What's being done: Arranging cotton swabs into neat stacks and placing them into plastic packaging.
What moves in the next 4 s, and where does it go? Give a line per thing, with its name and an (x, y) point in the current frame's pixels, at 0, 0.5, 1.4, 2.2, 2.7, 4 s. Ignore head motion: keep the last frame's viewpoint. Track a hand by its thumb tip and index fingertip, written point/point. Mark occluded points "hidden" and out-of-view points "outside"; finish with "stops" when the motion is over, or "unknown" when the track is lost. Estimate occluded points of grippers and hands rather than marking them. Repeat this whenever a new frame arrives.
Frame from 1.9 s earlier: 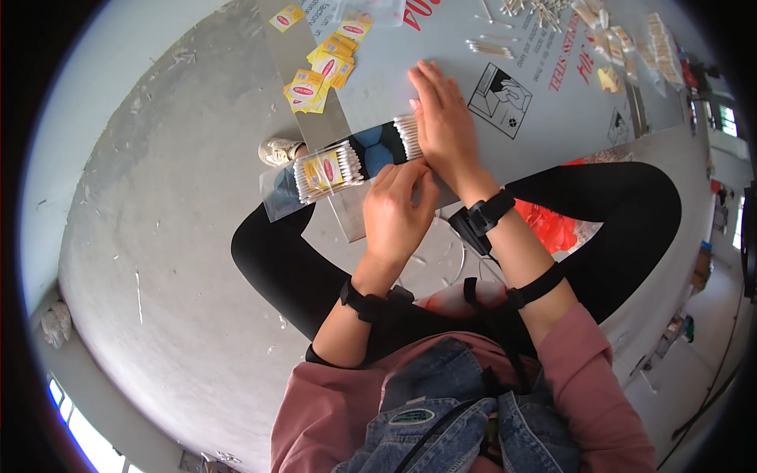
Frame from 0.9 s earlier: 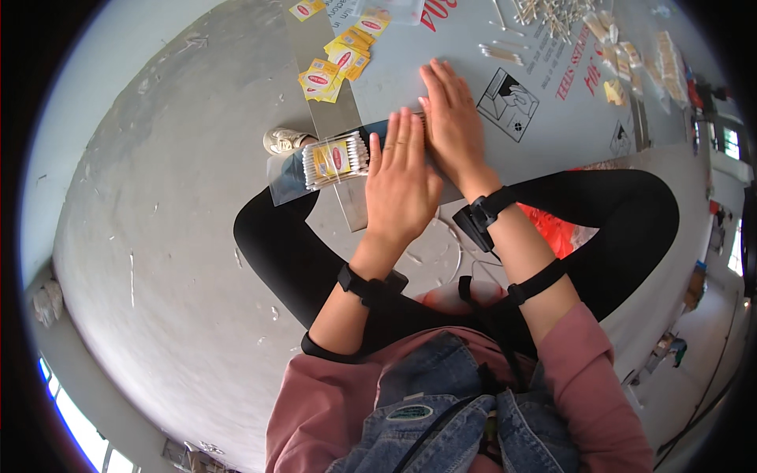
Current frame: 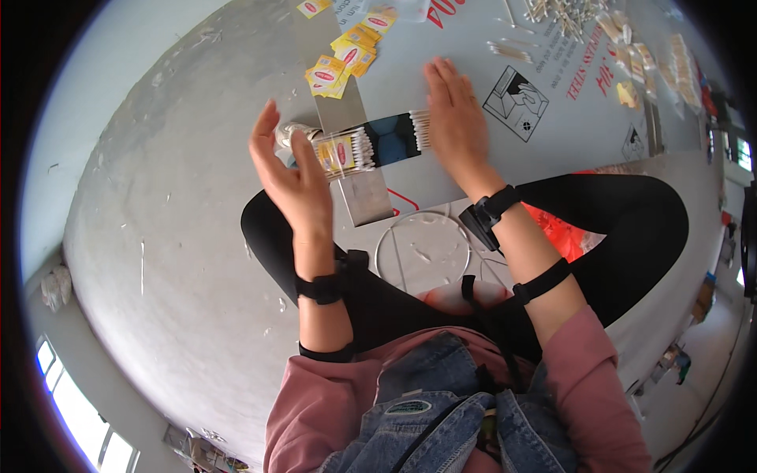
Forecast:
clear bag of cotton swabs with yellow label: (336, 154) (344, 153) (346, 153) (344, 154) (328, 159) (243, 186)
neat row of cotton swabs: (421, 130) (390, 142) (371, 148) (364, 149) hidden hidden
left hand: (297, 130)/(277, 105) (321, 123)/(327, 143) (324, 123)/(329, 141) (324, 124)/(328, 144) (304, 153)/(291, 114) (258, 184)/(250, 165)
right hand: (433, 95)/(431, 65) (403, 110)/(393, 76) (387, 117)/(365, 82) (374, 113)/(361, 84) (408, 94)/(404, 69) (287, 167)/(293, 121)

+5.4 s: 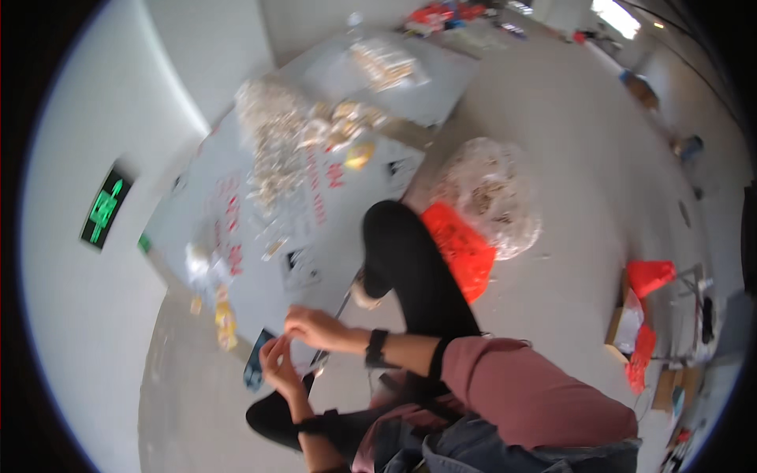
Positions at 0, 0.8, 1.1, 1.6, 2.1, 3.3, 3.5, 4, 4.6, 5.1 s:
clear bag of cotton swabs with yellow label: (285, 345) (281, 345) (282, 346) (281, 344) (285, 356) outside (279, 444) (285, 444) (340, 423) (305, 163)
left hand: (288, 341)/(283, 335) (294, 336)/(290, 331) (291, 337)/(287, 334) (295, 334)/(290, 330) (289, 338)/(287, 336) (334, 429)/(285, 363) (357, 394)/(316, 363) (338, 403)/(307, 383) (350, 395)/(345, 391) (311, 416)/(302, 407)
right hand: (289, 334)/(291, 332) (301, 326)/(299, 324) (302, 324)/(299, 321) (302, 322)/(300, 323) (301, 321)/(300, 320) (347, 323)/(344, 334) (351, 320)/(347, 332) (350, 339)/(336, 336) (357, 392)/(360, 383) (351, 160)/(350, 164)

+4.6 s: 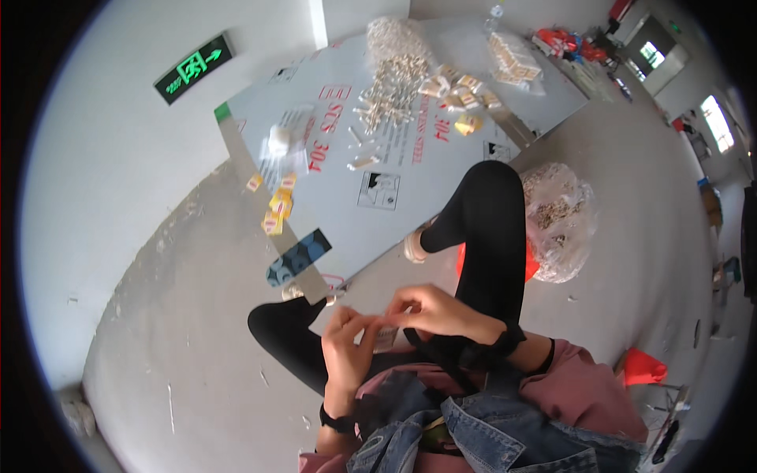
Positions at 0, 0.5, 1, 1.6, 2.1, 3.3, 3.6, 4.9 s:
clear bag of cotton swabs with yellow label: (384, 333) (450, 94) (441, 74) hidden hidden hidden hidden hidden
empty clear zip bag: hidden hidden hidden hidden (300, 168) (316, 208) (319, 207) (306, 202)
left hand: (380, 322)/(377, 316) (316, 334)/(311, 322) (323, 323)/(318, 308) (305, 274)/(300, 259) (295, 211)/(291, 202) (323, 218)/(323, 222) (327, 217)/(325, 224) (315, 212)/(317, 217)
right hand: (389, 321)/(393, 315) (466, 119)/(463, 122) (490, 283)/(472, 272) (452, 197)/(448, 191) (318, 163)/(321, 152) (326, 222)/(325, 207) (330, 216)/(330, 213) (317, 209)/(312, 198)

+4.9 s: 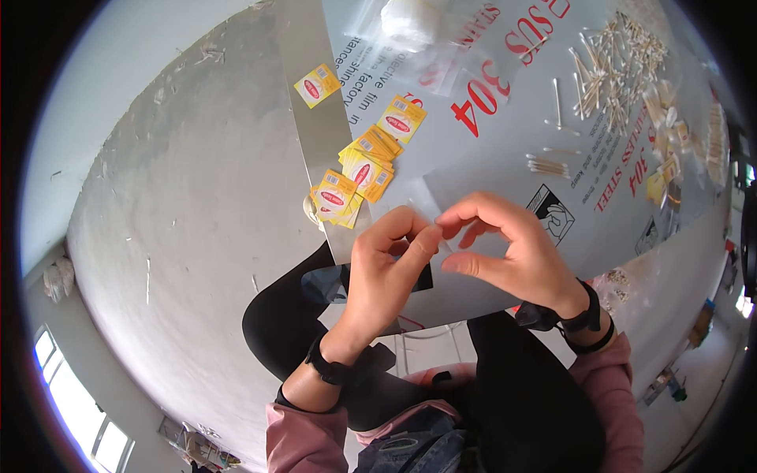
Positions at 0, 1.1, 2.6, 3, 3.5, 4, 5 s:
empty clear zip bag: (426, 203) (439, 211) (442, 301) (310, 290) (326, 289) (342, 289) (336, 284)
left hand: (436, 235)/(434, 241) (449, 247)/(440, 254) (451, 322)/(454, 269) (299, 293)/(291, 276) (306, 293)/(311, 273) (335, 305)/(327, 240) (474, 247)/(492, 219)
right hand: (451, 253)/(448, 215) (461, 247)/(467, 244) (455, 317)/(445, 311) (479, 288)/(467, 278) (482, 279)/(472, 268) (479, 279)/(467, 267) (562, 177)/(564, 162)

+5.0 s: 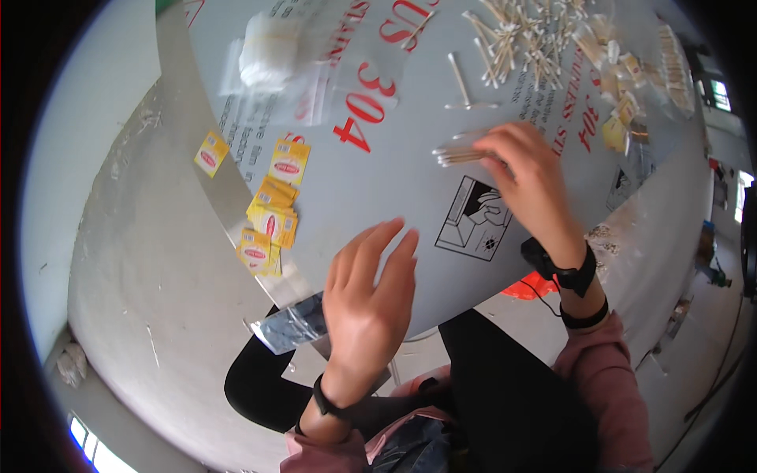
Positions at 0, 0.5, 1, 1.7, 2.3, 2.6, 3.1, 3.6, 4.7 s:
small bundle of cotton swabs: (461, 155) (456, 171) (462, 167) (464, 159) (461, 184) (469, 185) (469, 189) hidden (455, 201)
handful of loose cotton swabs: hidden hidden hidden (497, 51) (438, 117) (445, 122) (443, 124) hidden (434, 122)
a few loose cotton swabs: hidden hidden hidden hidden hidden (504, 29) (503, 99) (524, 91) hidden
left hand: (400, 267)/(407, 236) (440, 188)/(447, 170) (445, 181)/(448, 168) (444, 177)/(450, 149) (445, 182)/(441, 133) (443, 184)/(444, 137) (442, 182)/(445, 141) unknown
right hand: (489, 160)/(484, 144) (457, 104)/(463, 89) (453, 59)/(435, 43) (498, 67)/(511, 48) (464, 139)/(461, 123) (513, 43)/(512, 44) (506, 96)/(509, 79) (535, 91)/(530, 83) (568, 229)/(573, 200)

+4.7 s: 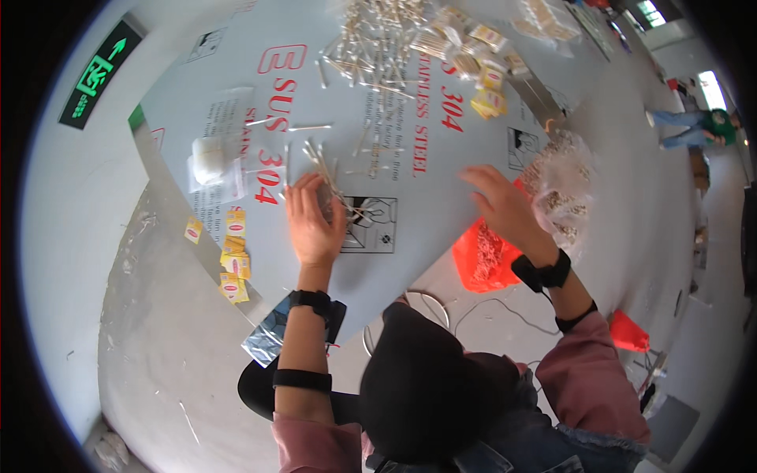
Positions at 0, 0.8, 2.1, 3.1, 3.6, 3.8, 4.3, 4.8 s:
small bundle of cotton swabs: (351, 213) (357, 208) (324, 213) (322, 222) (323, 216) (319, 221) (313, 227) (318, 240)
handful of loose cotton swabs: (322, 166) (331, 168) (309, 202) (303, 202) (311, 184) stops
left hand: (333, 198)/(321, 178) (330, 198)/(309, 170) (303, 249)/(273, 220) (340, 245)/(311, 224) (326, 235)/(301, 192) (324, 238)/(300, 197) (313, 242)/(302, 212) (313, 255)/(311, 241)
right hand: (474, 201)/(464, 175) (369, 112)/(372, 108) (356, 201)/(339, 185) (337, 215)/(318, 210) (340, 206)/(323, 199) (341, 215)/(320, 209) (328, 220)/(315, 212) (360, 180)/(344, 177)

